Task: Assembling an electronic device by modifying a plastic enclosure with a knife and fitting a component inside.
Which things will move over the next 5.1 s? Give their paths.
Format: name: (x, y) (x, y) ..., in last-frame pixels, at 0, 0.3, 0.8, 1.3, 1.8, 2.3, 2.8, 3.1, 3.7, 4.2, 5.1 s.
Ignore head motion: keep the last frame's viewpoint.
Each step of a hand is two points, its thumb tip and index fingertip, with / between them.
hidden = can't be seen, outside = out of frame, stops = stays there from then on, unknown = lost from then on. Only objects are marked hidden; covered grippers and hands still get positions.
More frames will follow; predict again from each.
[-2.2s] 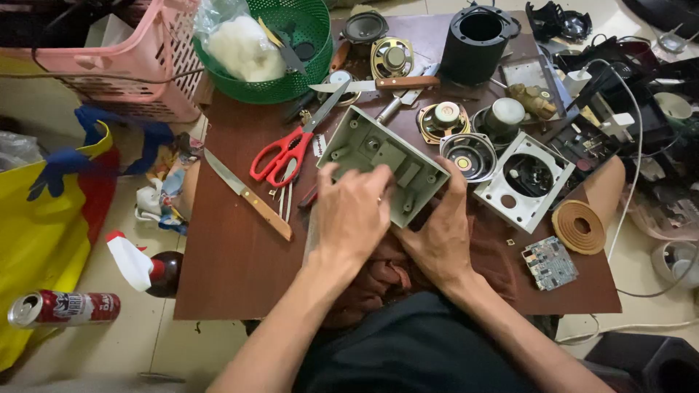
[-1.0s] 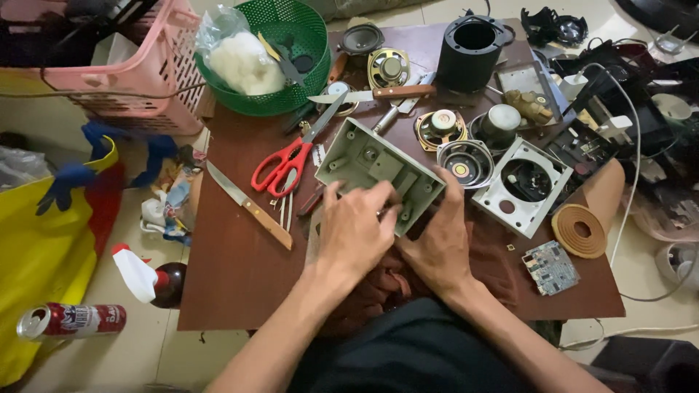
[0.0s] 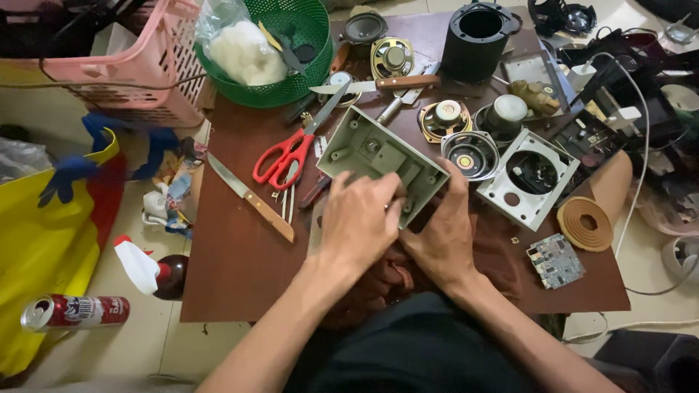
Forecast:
grey plastic enclosure: (383, 164) (383, 165) (384, 164) (381, 165) (382, 166) (381, 165) (379, 167) (381, 167) (378, 170) (377, 169) (370, 173)
small thin metal blade tool: (387, 206) (376, 195) (378, 195) (360, 196) (376, 202) (382, 204) (388, 207) (375, 190) (383, 189) (385, 193) (384, 218)
left hand: (397, 210)/(393, 201) (379, 195)/(381, 188) (386, 191)/(383, 189) (383, 190)/(375, 185) (385, 199)/(382, 192) (383, 203)/(384, 197) (399, 210)/(392, 201) (383, 196)/(375, 189) (386, 195)/(379, 196) (389, 199)/(384, 196) (392, 211)/(384, 210)
right hand: (395, 211)/(443, 159) (396, 220)/(445, 157) (396, 222)/(445, 158) (398, 223)/(443, 157) (394, 219)/(440, 160) (392, 218)/(444, 165) (394, 214)/(440, 166) (393, 223)/(440, 164) (386, 219)/(439, 166) (387, 218)/(436, 167) (390, 214)/(430, 176)

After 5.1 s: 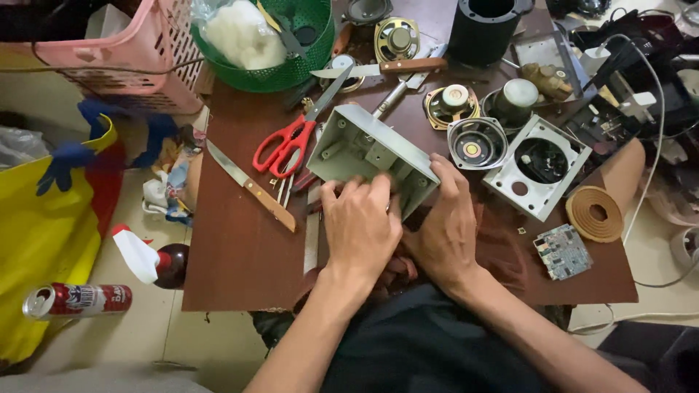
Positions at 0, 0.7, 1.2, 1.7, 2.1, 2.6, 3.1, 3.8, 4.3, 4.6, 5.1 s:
grey plastic enclosure: (374, 159) (372, 159) (371, 159) (374, 162) (395, 149) (395, 148) (391, 150) (385, 157) stops
knife with light wooden handle: (250, 186) (250, 186) (250, 186) (250, 186) (250, 186) (252, 187) (324, 207) (361, 189) (367, 201) (386, 206) (389, 201)
small thin metal blade tool: (388, 206) (382, 199) (387, 197) (336, 196) (322, 222) (372, 221) (372, 221) hidden hidden hidden hidden
left hand: (395, 200)/(388, 198) (392, 198)/(384, 196) (395, 198)/(385, 196) (363, 172)/(359, 179) (327, 210)/(320, 200) (259, 215)/(270, 195) (333, 189)/(355, 188) (385, 184)/(384, 181) (386, 189)/(391, 191) (393, 196)/(393, 189) (390, 195)/(389, 188)
right hand: (394, 203)/(436, 163) (393, 205)/(434, 160) (392, 204)/(434, 161) (392, 210)/(436, 160) (408, 206)/(467, 147) (409, 207)/(466, 146) (399, 201)/(459, 152) (397, 205)/(449, 154) (395, 202)/(448, 156) (395, 201)/(449, 156) (391, 206)/(448, 161)

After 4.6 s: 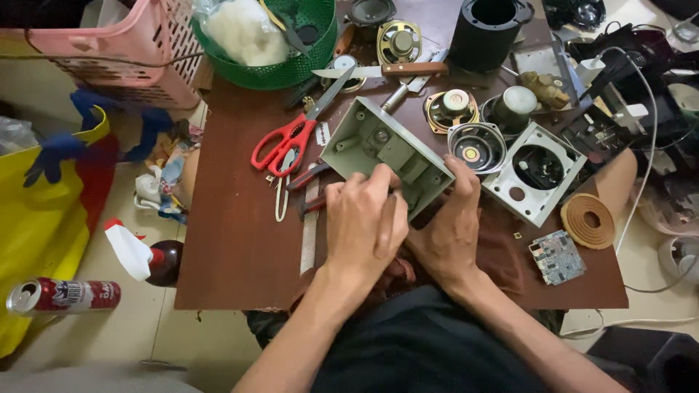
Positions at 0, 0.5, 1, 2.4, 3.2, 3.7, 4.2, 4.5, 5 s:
knife with light wooden handle: (387, 207) (389, 203) (398, 208) (401, 207) (400, 208) (402, 205) (397, 210) (400, 218) (392, 237)
left hand: (394, 198)/(394, 191) (390, 196)/(389, 190) (397, 197)/(391, 200) (399, 211)/(394, 214) (400, 210)/(397, 206) (402, 205)/(398, 203) (396, 206)/(395, 214) (393, 209)/(391, 204) (385, 221)/(397, 216)

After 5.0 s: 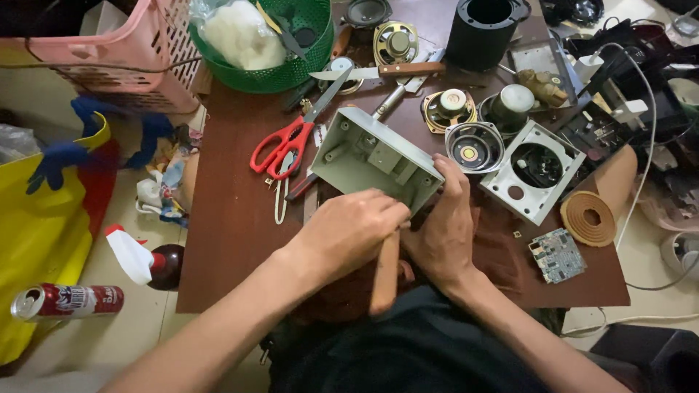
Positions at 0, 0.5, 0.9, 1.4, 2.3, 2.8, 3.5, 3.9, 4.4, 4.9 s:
knife with light wooden handle: (390, 238) (399, 230) (404, 229) (394, 229) (394, 223) (375, 210) (379, 202) (380, 219) (382, 199) (386, 199)
left hand: (383, 223)/(395, 218) (385, 221)/(393, 213) (384, 216)/(398, 208) (376, 222)/(401, 208) (375, 220)/(398, 203) (355, 204)/(373, 190) (399, 195)/(388, 200) (368, 218)/(374, 201) (386, 204)/(384, 204) (389, 206)/(379, 206)

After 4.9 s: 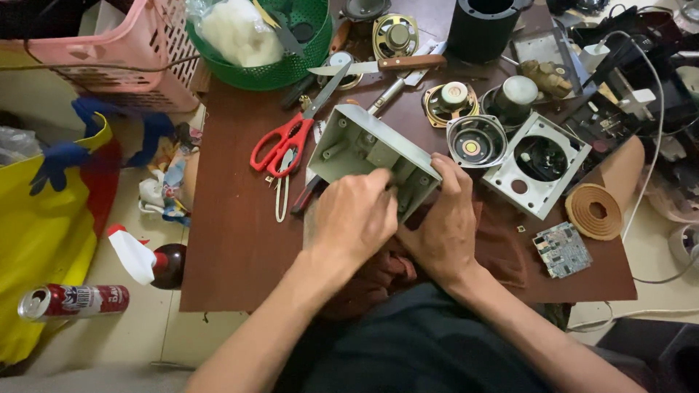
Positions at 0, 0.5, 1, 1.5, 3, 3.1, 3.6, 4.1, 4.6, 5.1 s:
knife with light wooden handle: (387, 194) (402, 222) (402, 216) (370, 213) (387, 225) (379, 208) (373, 207) (394, 213) (389, 190) (355, 176)
left hand: (390, 202)/(380, 202) (399, 210)/(394, 206) (396, 209)/(391, 201) (358, 198)/(358, 188) (384, 210)/(388, 204) (374, 198)/(378, 193) (367, 203)/(373, 192) (382, 202)/(381, 199) (390, 198)/(390, 197) (364, 183)/(361, 177)

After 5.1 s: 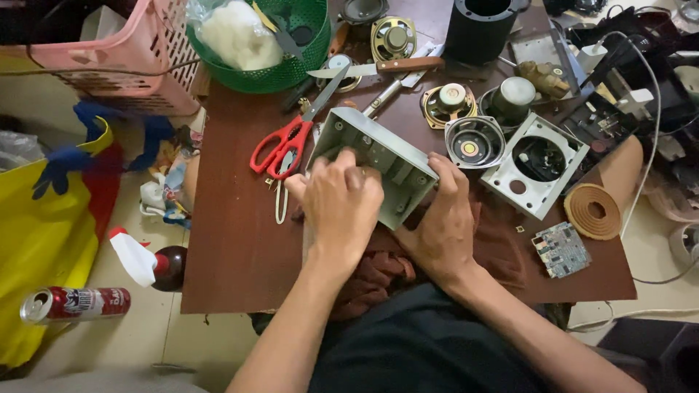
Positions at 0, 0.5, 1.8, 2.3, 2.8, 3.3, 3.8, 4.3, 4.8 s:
knife with light wooden handle: (355, 178) (363, 184) (359, 185) (385, 203) (366, 189) (378, 199) (374, 198) (370, 191) (386, 219)
left hand: (364, 185)/(361, 178) (383, 191)/(378, 197) (367, 181)/(357, 185) (389, 203)/(381, 208) (365, 190)/(359, 195) (376, 197)/(371, 208) (374, 194)/(369, 211) (373, 192)/(364, 196) (378, 208)/(380, 203)

